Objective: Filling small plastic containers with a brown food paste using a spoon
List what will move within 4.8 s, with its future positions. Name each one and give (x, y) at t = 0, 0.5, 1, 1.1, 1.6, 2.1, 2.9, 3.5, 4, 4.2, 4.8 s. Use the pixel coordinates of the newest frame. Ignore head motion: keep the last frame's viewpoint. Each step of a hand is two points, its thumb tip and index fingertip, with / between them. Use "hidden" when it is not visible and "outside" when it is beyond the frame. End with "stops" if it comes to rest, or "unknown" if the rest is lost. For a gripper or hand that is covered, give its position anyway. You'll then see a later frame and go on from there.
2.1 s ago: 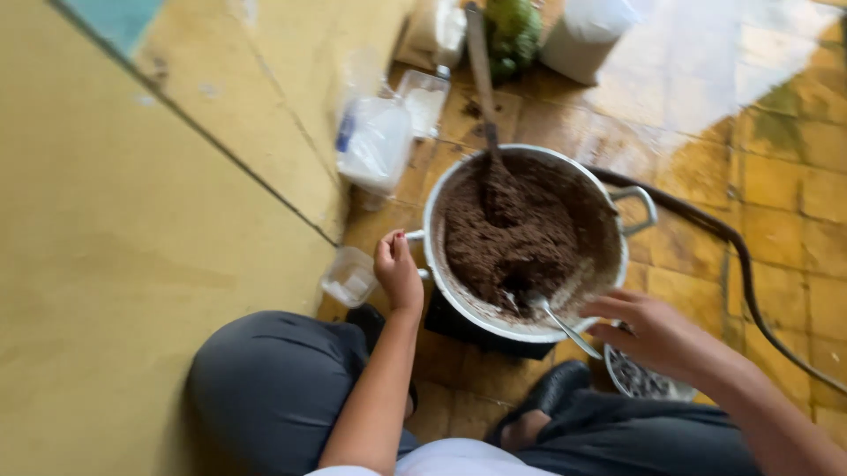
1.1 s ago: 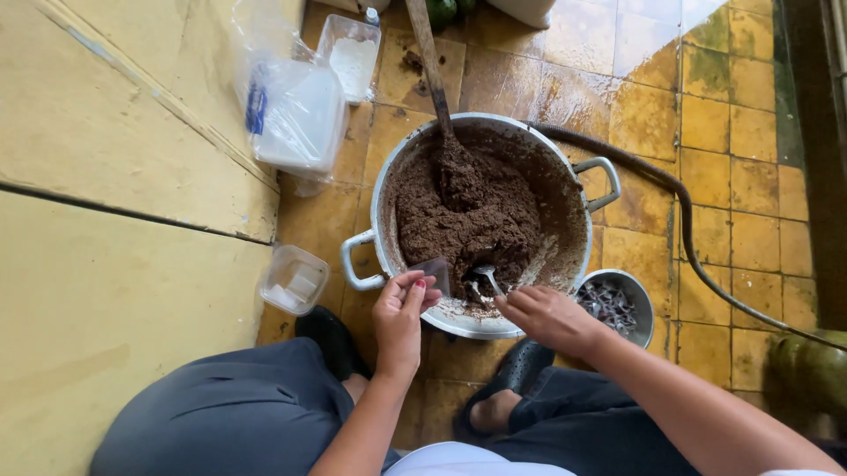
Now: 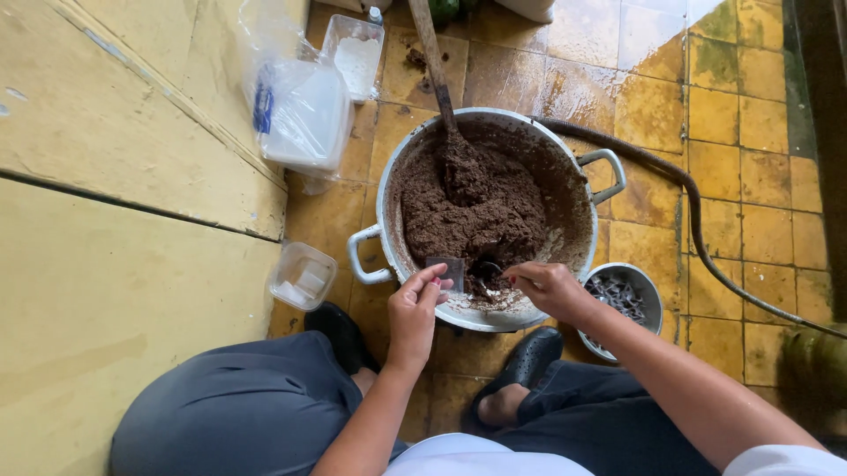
metal spoon: (510, 276) (522, 271) (547, 255) (555, 247) (544, 268) (513, 283) (505, 303) (511, 302) (520, 295) (532, 283) (539, 278)
left hand: (437, 280)/(445, 264) (435, 278)/(443, 263) (437, 280)/(443, 259) (439, 279)/(443, 258) (450, 283)/(445, 256) (454, 290)/(444, 259) (454, 292)/(439, 259) (452, 292)/(437, 258) (450, 294)/(433, 258) (443, 288)/(426, 256) (439, 289)/(421, 251)
right hand: (516, 279)/(504, 275) (530, 268)/(521, 264) (572, 244)/(558, 245) (587, 238)/(572, 237) (587, 277)/(569, 267) (549, 311)/(536, 286) (518, 330)/(507, 314) (526, 327)/(514, 314) (533, 322)/(524, 308) (543, 312)/(536, 299) (564, 299)/(549, 283)

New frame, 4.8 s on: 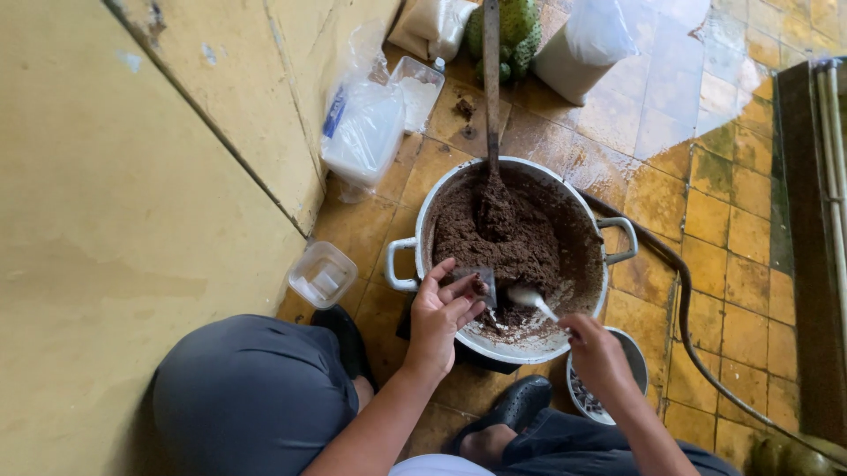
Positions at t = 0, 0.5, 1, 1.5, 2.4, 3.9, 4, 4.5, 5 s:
metal spoon: (551, 315) (552, 318) (555, 323) (557, 328) (547, 312) (523, 310) (530, 310) (561, 289) (551, 294)
small clear plastic wrapper: (478, 287) (497, 300) (506, 314) (503, 320) (508, 306) hidden (478, 286) (469, 282) (467, 264)
left hand: (469, 300)/(456, 264) (491, 315)/(478, 284) (489, 310)/(496, 305) (491, 311)/(496, 309) (497, 311)/(511, 296) unknown
right hand: (571, 339)/(559, 321) (521, 330)/(517, 307) (528, 331)/(524, 314) (533, 327)/(512, 311) (543, 328)/(536, 294) (524, 316)/(514, 308) (533, 311)/(524, 303) (581, 296)/(572, 288) (583, 335)/(579, 316)

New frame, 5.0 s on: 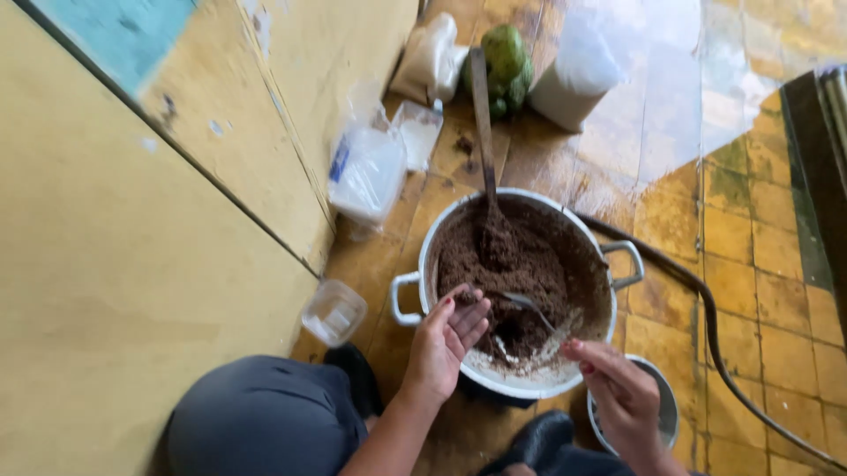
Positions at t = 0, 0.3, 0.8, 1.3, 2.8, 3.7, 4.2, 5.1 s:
metal spoon: (548, 325) (597, 353) (550, 360) (493, 378) (513, 371) (528, 357) (553, 344) (528, 357)
small clear plastic wrapper: (467, 297) (475, 282) (480, 294) (484, 303) (487, 301) (487, 296) (480, 297) (487, 304)
left hand: (451, 303)/(464, 286) (454, 287)/(473, 272) (462, 298)/(479, 291) (455, 298)/(485, 289) (460, 302)/(483, 289) (462, 304)/(479, 291) (456, 302)/(470, 289) (465, 307)/(480, 294)
right hand: (583, 366)/(576, 346) (579, 363)/(572, 340) (548, 382)/(543, 360) (536, 385)/(528, 370) (556, 371)/(550, 350) (568, 361)/(555, 352) (589, 356)/(578, 343) (567, 360)/(555, 352)

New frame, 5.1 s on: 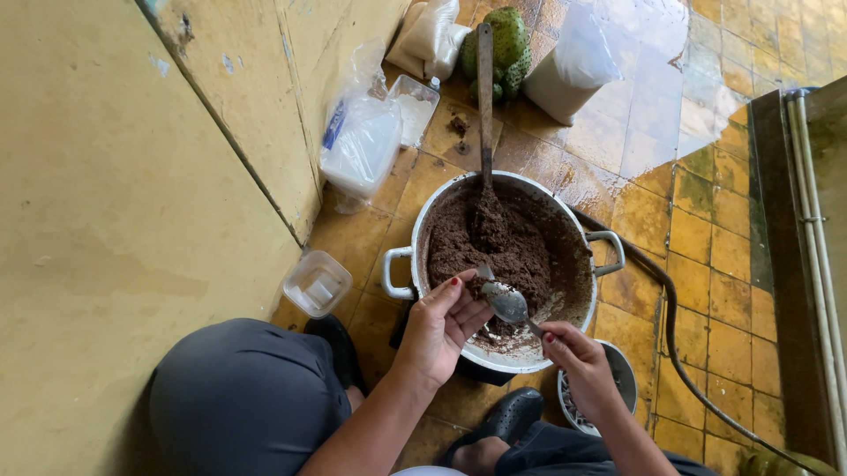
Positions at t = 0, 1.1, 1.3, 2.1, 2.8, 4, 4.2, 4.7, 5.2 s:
metal spoon: (535, 328) (519, 316) stops
small clear plastic wrapper: (480, 282) (499, 324) (507, 341) (503, 335) (515, 337) (527, 338) (529, 340) (528, 342) (534, 348)
left hand: (459, 284)/(473, 272) (488, 308)/(496, 303) (502, 325)/(506, 320) (486, 327)/(494, 304) (516, 350)/(519, 318) (523, 348)/(522, 329) (517, 346)/(520, 330) (517, 344)/(523, 334) (527, 352)/(533, 339)
right hand: (549, 340)/(538, 333) (536, 329)/(528, 315) (528, 334)/(516, 321) (526, 339)/(511, 319) (537, 345)/(525, 322) (550, 342)/(545, 328) (560, 340)/(552, 326) (547, 344)/(521, 317) (556, 339)/(508, 314)

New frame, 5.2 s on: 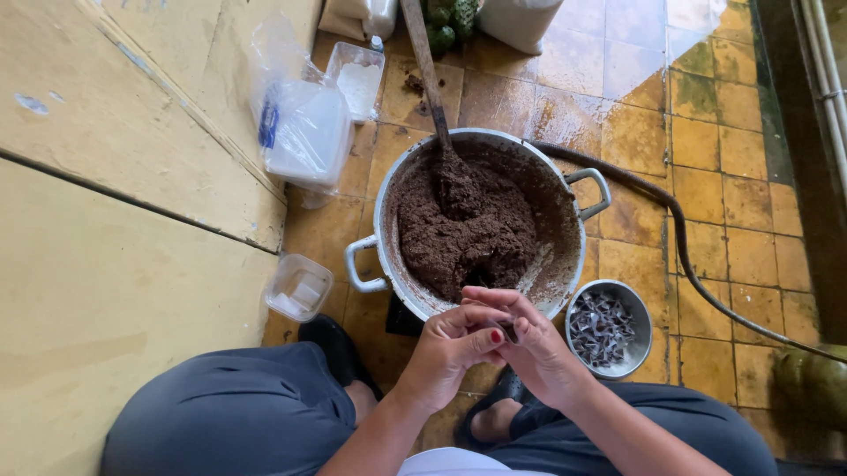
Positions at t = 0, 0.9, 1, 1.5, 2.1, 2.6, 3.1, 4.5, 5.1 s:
small clear plastic wrapper: (506, 331) (503, 327) (502, 325) (492, 311) (496, 316) (497, 321) (500, 324) (457, 288) (443, 298)
left hand: (500, 336)/(507, 319) (505, 334)/(510, 316) (505, 333)/(509, 317) (495, 322)/(498, 301) (486, 310)/(496, 295) (489, 313)/(494, 312) (492, 316)/(493, 314) (447, 293)/(448, 278) (437, 304)/(435, 291)
right hand: (521, 323)/(476, 297) (516, 318)/(482, 299) (514, 318)/(483, 298) (514, 316)/(514, 309) (511, 313)/(507, 308) (508, 317)/(506, 319) (511, 314)/(509, 316) (467, 304)/(464, 288) (456, 310)/(450, 296)

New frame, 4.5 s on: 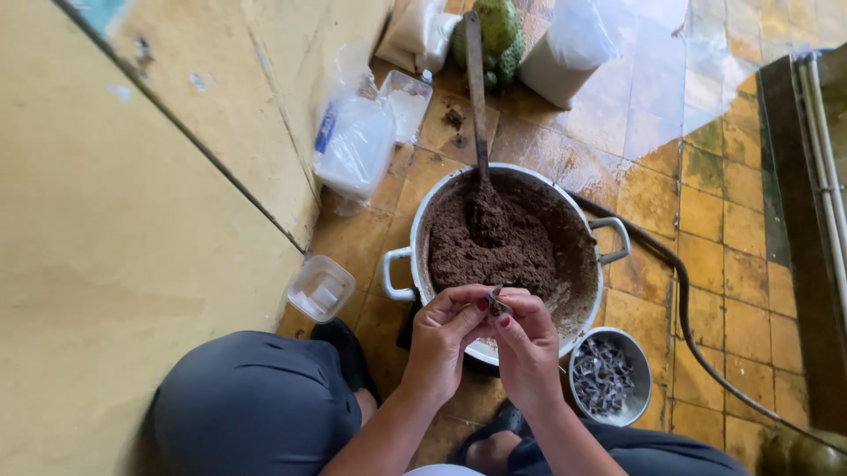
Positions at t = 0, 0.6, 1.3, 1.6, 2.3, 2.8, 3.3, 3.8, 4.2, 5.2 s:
small clear plastic wrapper: (495, 304) (487, 308) (489, 309) (489, 309) (487, 307) (488, 308) (491, 304) (635, 275) hidden hidden
left hand: (483, 308)/(486, 294) (480, 314)/(480, 302) (482, 314)/(483, 307) (477, 307)/(478, 289) (483, 313)/(483, 306) (484, 314)/(482, 309) (488, 311)/(485, 296) (418, 271)/(420, 258) (331, 266)/(323, 248) (314, 283)/(307, 280)
right hand: (505, 319)/(504, 304) (500, 321)/(496, 307) (496, 317)/(498, 310) (513, 305)/(497, 292) (494, 312)/(493, 304) (495, 314)/(492, 308) (500, 309)/(496, 302) (653, 285)/(646, 265) (649, 354)/(649, 344) (683, 357)/(681, 349)

